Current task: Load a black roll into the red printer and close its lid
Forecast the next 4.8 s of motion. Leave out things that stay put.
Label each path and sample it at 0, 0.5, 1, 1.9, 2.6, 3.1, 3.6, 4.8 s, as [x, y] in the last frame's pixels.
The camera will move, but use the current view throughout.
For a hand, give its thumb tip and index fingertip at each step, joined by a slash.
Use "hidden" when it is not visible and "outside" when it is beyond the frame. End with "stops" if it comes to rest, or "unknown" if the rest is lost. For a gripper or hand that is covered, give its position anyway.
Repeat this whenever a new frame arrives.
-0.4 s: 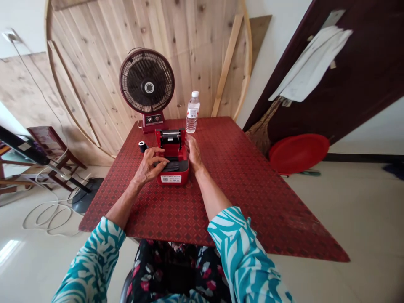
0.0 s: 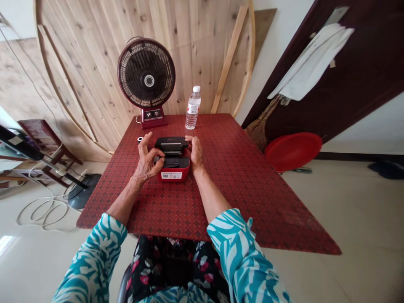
black roll with white core: [172, 155] hidden hidden [170, 152] [170, 152] [168, 152] [170, 152] [130, 159]
left hand: [164, 158]/[164, 155] [155, 153]/[162, 155] [152, 154]/[152, 152] unknown
right hand: [196, 137]/[185, 141] [194, 145]/[184, 148] [194, 147]/[187, 143] [191, 147]/[183, 144] stops

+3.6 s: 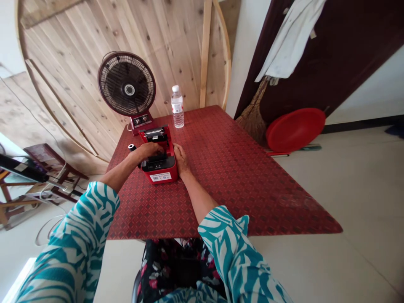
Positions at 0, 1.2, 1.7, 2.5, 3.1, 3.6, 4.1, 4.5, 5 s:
black roll with white core: [158, 156] [119, 169] [129, 168] [127, 163] stops
black roll with white core: [132, 148] [132, 148] [132, 148] [128, 148] [157, 151] [158, 152] [158, 156] [157, 156] hidden
left hand: [159, 152]/[163, 149] [123, 163]/[118, 160] [132, 169]/[129, 166] [131, 149]/[128, 147] [157, 157]/[161, 150] [160, 158]/[164, 158] [155, 162]/[157, 162] [152, 162]/[156, 161] [141, 160]/[151, 157]
right hand: [175, 146]/[171, 144] [175, 147]/[171, 146] [176, 148]/[172, 147] [175, 148]/[171, 145] [173, 146]/[170, 145] [173, 147]/[170, 145] [174, 146]/[171, 144] [170, 128]/[164, 131] [176, 142]/[168, 145]

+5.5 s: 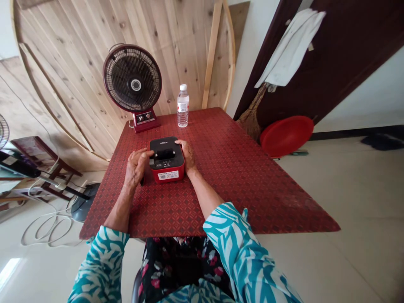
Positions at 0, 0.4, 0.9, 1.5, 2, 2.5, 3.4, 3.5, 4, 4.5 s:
left hand: [144, 153]/[153, 153] [139, 152]/[138, 149] [151, 158]/[148, 154] [153, 159]/[149, 154] [152, 161]/[149, 151] [152, 163]/[150, 152] [164, 150]/[167, 148] [166, 152]/[169, 149] [166, 154]/[169, 152] [165, 151]/[170, 144]

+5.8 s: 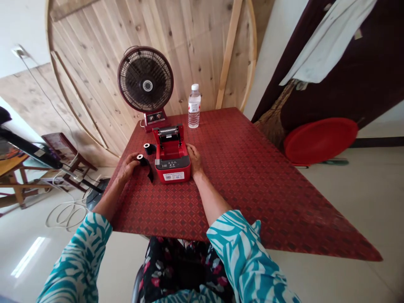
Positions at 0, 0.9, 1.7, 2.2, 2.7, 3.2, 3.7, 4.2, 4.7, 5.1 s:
black roll with white core: [142, 161] [173, 150] [170, 155] stops
left hand: [140, 161]/[139, 155] [168, 153]/[175, 149] [151, 137]/[149, 134] [150, 135]/[154, 129] [152, 138]/[154, 131] [148, 144]/[155, 141] [150, 155]/[159, 157] [147, 157]/[154, 155] [156, 160]/[161, 157] [156, 160]/[161, 156]
right hand: [188, 147]/[184, 145] [187, 147]/[183, 144] [188, 147]/[183, 145] [188, 146]/[184, 144] [189, 141]/[181, 143] [187, 147]/[180, 156] [193, 147]/[182, 148] [194, 151]/[182, 150] [191, 150]/[185, 147] [195, 151]/[188, 148]

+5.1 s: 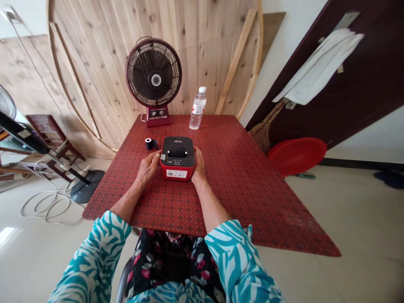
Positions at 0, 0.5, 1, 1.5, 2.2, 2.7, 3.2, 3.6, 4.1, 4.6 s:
black roll with white core: [179, 152] [179, 152] [179, 152] [179, 152] [179, 151] [182, 150] [148, 135] [144, 148] stops
black roll with white core: [149, 144] [149, 144] [149, 144] [149, 144] [149, 144] [149, 144] [149, 144] [149, 144] [150, 142] [148, 136]
left hand: [160, 155]/[164, 152] [164, 156]/[158, 157] [163, 158]/[158, 159] [164, 157]/[158, 159] [171, 152]/[180, 154] [172, 151]/[178, 147] [146, 135]/[142, 129] [143, 151]/[139, 147] [150, 146]/[148, 139] [150, 139]/[148, 127]

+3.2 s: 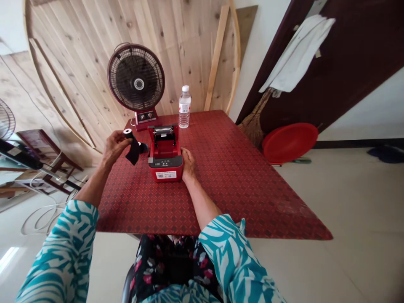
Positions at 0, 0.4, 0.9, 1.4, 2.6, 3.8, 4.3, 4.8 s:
black roll with white core: [131, 141] [131, 154] stops
black roll with white core: [142, 147] [142, 147] [140, 147] [134, 141] [164, 153] [165, 156] hidden hidden
left hand: [133, 140]/[129, 135] [133, 156]/[129, 153] [141, 151]/[138, 144] [136, 144]/[134, 132] [156, 140]/[155, 139] [157, 165]/[162, 160] [149, 160]/[155, 151] [143, 156]/[154, 155]
right hand: [184, 151]/[179, 149] [184, 151]/[180, 149] [184, 151]/[180, 149] [184, 151]/[179, 148] [183, 150]/[178, 148] [185, 128]/[175, 131] [186, 147]/[177, 147] [186, 149]/[177, 147]

